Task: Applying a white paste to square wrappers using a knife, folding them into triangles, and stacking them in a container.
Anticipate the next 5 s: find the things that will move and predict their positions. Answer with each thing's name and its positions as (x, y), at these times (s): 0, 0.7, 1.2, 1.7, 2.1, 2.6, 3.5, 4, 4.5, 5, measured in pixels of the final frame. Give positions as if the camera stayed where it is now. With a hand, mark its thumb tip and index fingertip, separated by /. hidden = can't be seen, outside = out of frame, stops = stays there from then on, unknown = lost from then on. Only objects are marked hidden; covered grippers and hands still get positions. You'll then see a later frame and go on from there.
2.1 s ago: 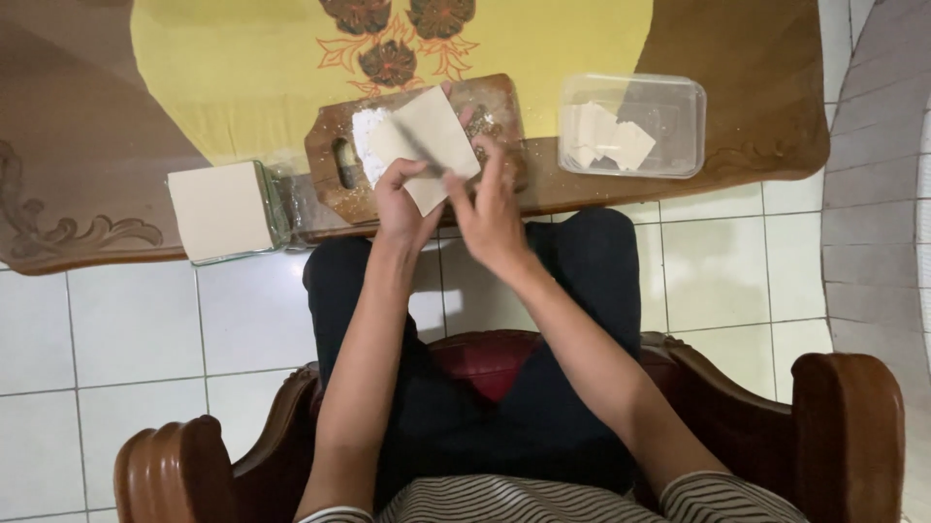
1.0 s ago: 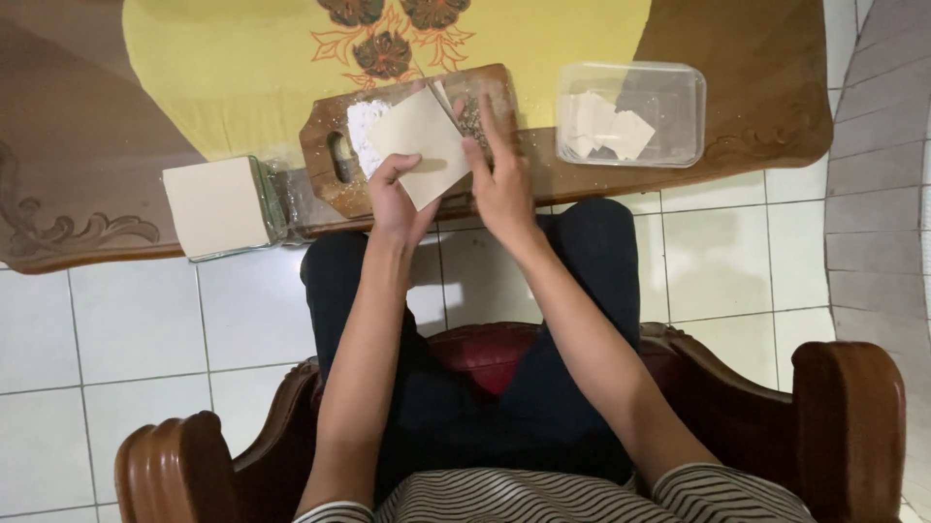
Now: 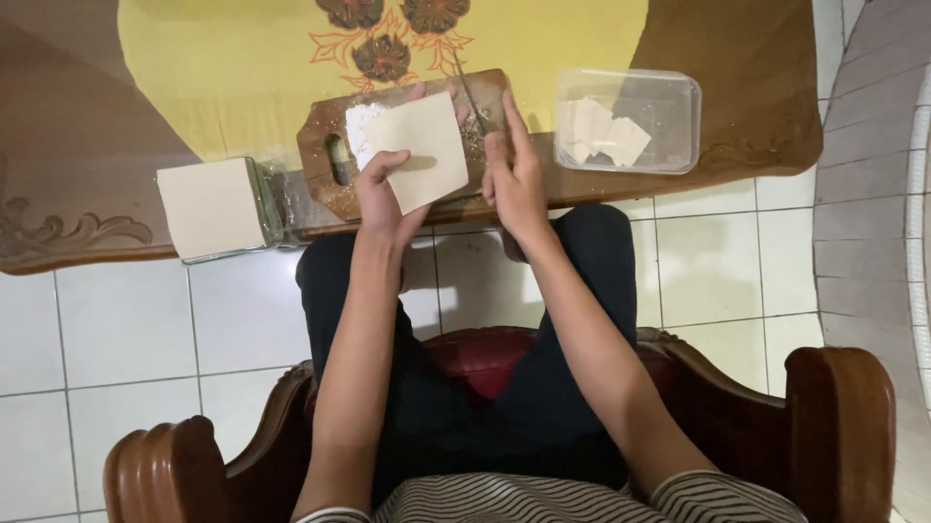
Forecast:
square dough wrapper: (419, 150) (398, 156) (402, 153) (419, 148) stops
dark kitchen knife: (484, 132) (466, 166) (466, 169) (463, 160) (439, 166) (450, 165) (446, 169) (465, 139) (449, 166) (432, 169)
left hand: (410, 152)/(421, 90) (310, 140)/(391, 84) (372, 121)/(399, 94) (415, 162)/(430, 107) (414, 164)/(432, 97) (422, 159)/(441, 131) (415, 151)/(434, 117) (415, 148)/(435, 122) (423, 149)/(440, 135) (418, 158)/(438, 136)
right hand: (488, 135)/(506, 91) (434, 183)/(442, 190) (436, 183)/(441, 186) (462, 158)/(513, 101) (444, 166)/(485, 106) (451, 163)/(490, 100) (445, 156)/(478, 102) (466, 138)/(507, 86) (445, 156)/(486, 95) (435, 174)/(466, 117)

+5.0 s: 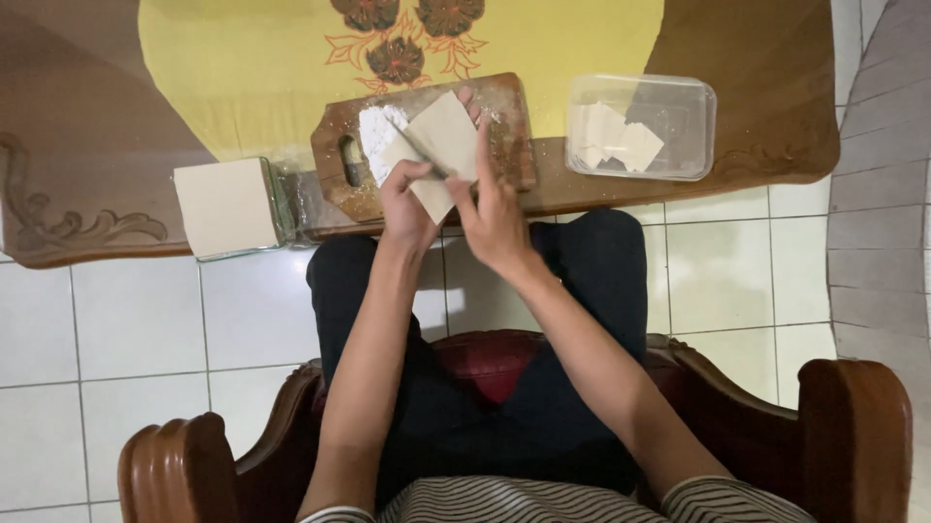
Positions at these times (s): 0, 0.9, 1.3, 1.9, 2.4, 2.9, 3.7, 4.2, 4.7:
square dough wrapper: (433, 153) (434, 153) (432, 157) (403, 161) (415, 141) (445, 131) (451, 140) (451, 143) (409, 135)
dark kitchen knife: (444, 173) (460, 164) (499, 141) (461, 184) (482, 182) (486, 158) (491, 149) (479, 164) (487, 164)
left hand: (430, 161)/(450, 140) (421, 160)/(441, 135) (415, 124)/(438, 105) (335, 125)/(390, 79) (321, 142)/(395, 62) (441, 156)/(451, 112) (444, 165)/(458, 125) (438, 153)/(461, 121) (394, 138)/(400, 77)
right hand: (447, 178)/(479, 121) (462, 160)/(498, 110) (507, 135)/(516, 116) (443, 202)/(454, 219) (451, 196)/(453, 207) (490, 163)/(545, 102) (492, 150)/(546, 97) (481, 163)/(523, 106) (506, 145)/(544, 96)

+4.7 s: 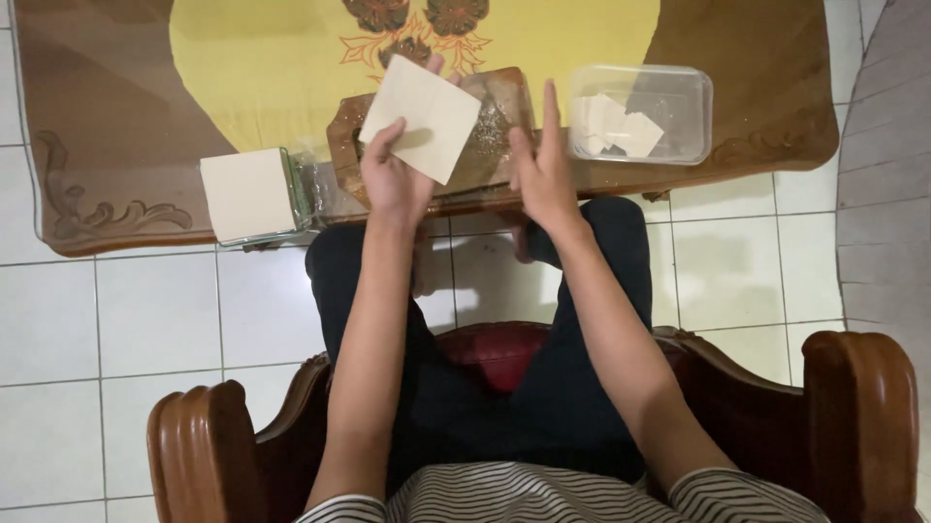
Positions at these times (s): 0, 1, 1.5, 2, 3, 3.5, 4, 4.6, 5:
square dough wrapper: (420, 118) (453, 116) (440, 112) (437, 121) (443, 116) (449, 106) (443, 118) (455, 126) (456, 146)
dark kitchen knife: (494, 145) (507, 148) (467, 157) (457, 167) (459, 166) (484, 128) (484, 142) (492, 139) (545, 131)
left hand: (407, 118)/(412, 64) (455, 125)/(461, 103) (426, 130)/(445, 97) (428, 135)/(462, 110) (435, 136)/(466, 79) (441, 132)/(460, 102) (426, 142)/(439, 99) (437, 146)/(461, 117) (437, 144)/(455, 125)
right hand: (512, 125)/(548, 79) (470, 166)/(513, 113) (476, 162)/(522, 117) (463, 174)/(509, 122) (467, 175)/(505, 117) (490, 133)/(527, 77) (488, 141)/(518, 83) (494, 137)/(523, 89) (509, 141)/(524, 104)

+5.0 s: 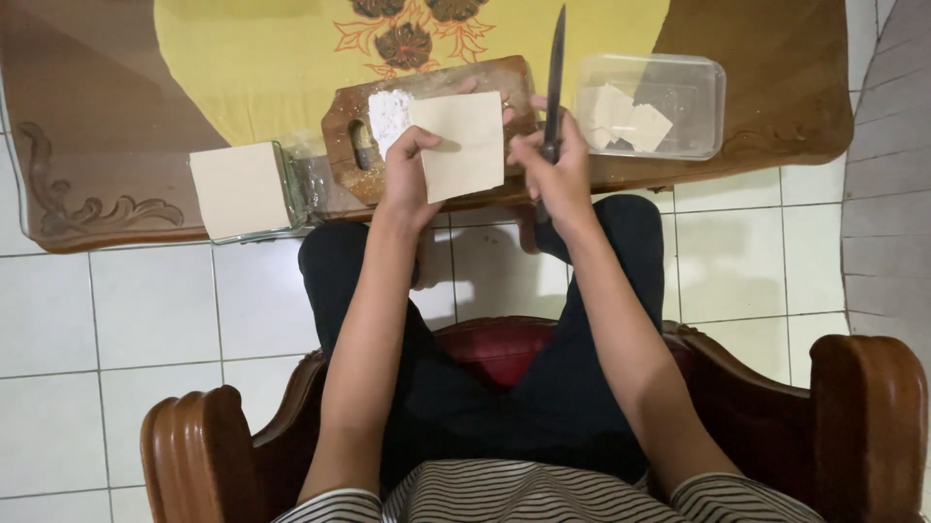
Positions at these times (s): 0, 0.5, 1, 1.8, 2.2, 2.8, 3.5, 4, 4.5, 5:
square dough wrapper: (458, 145) (434, 155) (447, 126) (441, 124) (432, 122) (514, 115) (457, 125) (442, 128) (430, 132) (424, 140)
dark kitchen knife: (551, 131) (489, 160) (471, 165) (468, 149) (466, 151) (569, 122) (490, 137) (458, 154) (453, 156) (434, 158)
left hand: (439, 143)/(457, 122) (362, 96)/(415, 55) (437, 132)/(450, 68) (434, 129)/(426, 90) (424, 122)/(414, 51) (451, 113)/(463, 87) (451, 152)/(457, 150) (437, 151)/(440, 140) (421, 147)/(423, 127) (416, 147)/(429, 105)
right hand: (513, 141)/(530, 102) (450, 198)/(497, 106) (476, 159)/(512, 101) (465, 155)/(505, 91) (467, 151)/(506, 94) (523, 119)/(602, 81) (491, 132)/(551, 83) (465, 149)/(513, 96) (455, 153)/(499, 91) (439, 162)/(474, 104)

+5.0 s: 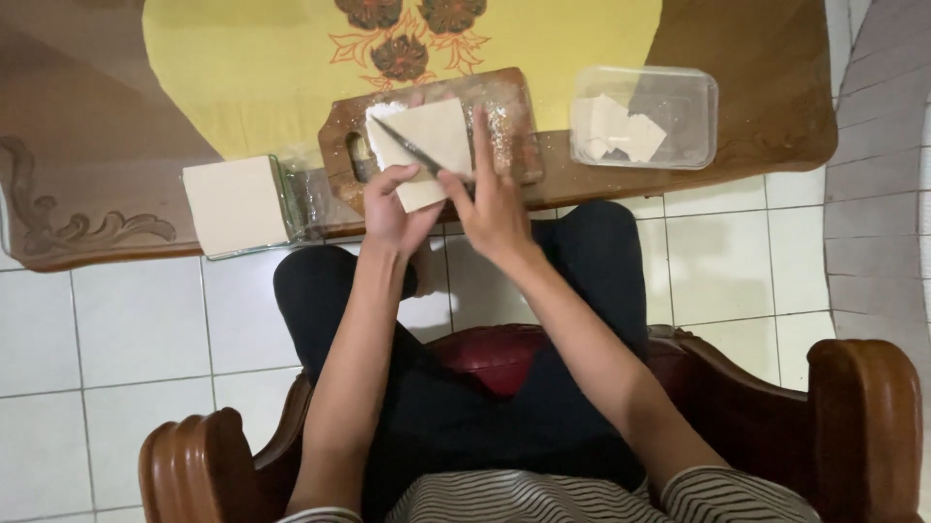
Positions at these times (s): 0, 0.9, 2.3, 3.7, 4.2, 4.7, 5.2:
square dough wrapper: (426, 151) (428, 151) (448, 143) (442, 151) (444, 157) (431, 150) (425, 154)
dark kitchen knife: (438, 170) (475, 146) (462, 163) (454, 164) (467, 152) (447, 175) (471, 155)
left hand: (419, 158)/(431, 116) (427, 156)/(431, 112) (445, 156)/(455, 135) (434, 154)/(459, 113) (441, 148)/(475, 107) (420, 131)/(437, 84) (416, 129)/(427, 97)
right hand: (443, 174)/(478, 116) (475, 137)/(520, 88) (471, 165)/(513, 114) (463, 166)/(500, 114) (473, 152)/(514, 98) (454, 178)/(486, 126) (469, 151)/(501, 104)

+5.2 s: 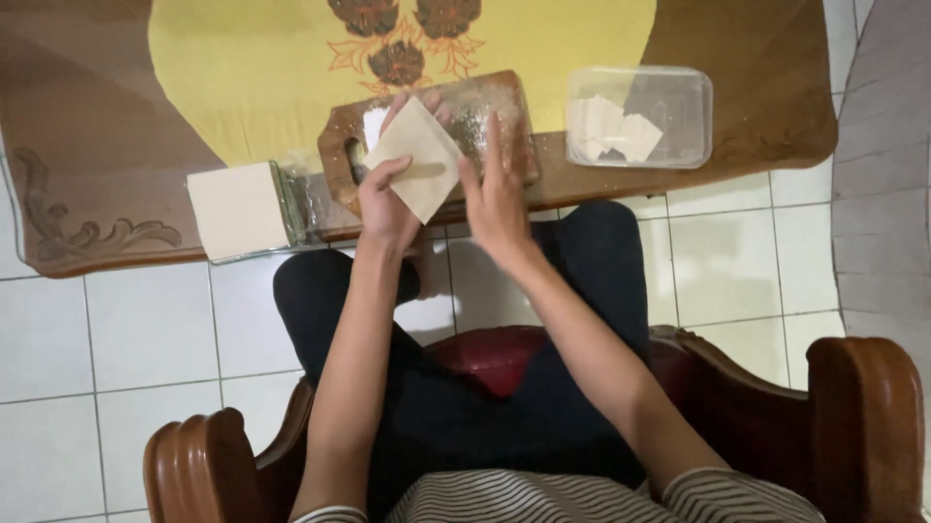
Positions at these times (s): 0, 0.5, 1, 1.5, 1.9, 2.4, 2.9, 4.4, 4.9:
square dough wrapper: (416, 157) (407, 156) (412, 167) (401, 169) (358, 162) (372, 159) (391, 167) (350, 167) (358, 167)
dark kitchen knife: (461, 157) (461, 164) (457, 184) (489, 163) (490, 170) (501, 183) (533, 185) (497, 179) (457, 191)
left hand: (406, 132)/(417, 101) (397, 154)/(396, 91) (402, 155)/(406, 101) (388, 162)/(392, 108) (308, 143)/(321, 106) (322, 153)/(331, 115) (352, 157)/(375, 111) (301, 163)/(329, 114) (310, 161)/(335, 116)
right hand: (458, 153)/(490, 106) (461, 158)/(487, 115) (458, 191)/(464, 149) (488, 172)/(493, 157) (493, 189)/(491, 158) (504, 194)/(502, 175) (535, 195)/(542, 163) (496, 197)/(497, 177) (454, 210)/(454, 184)

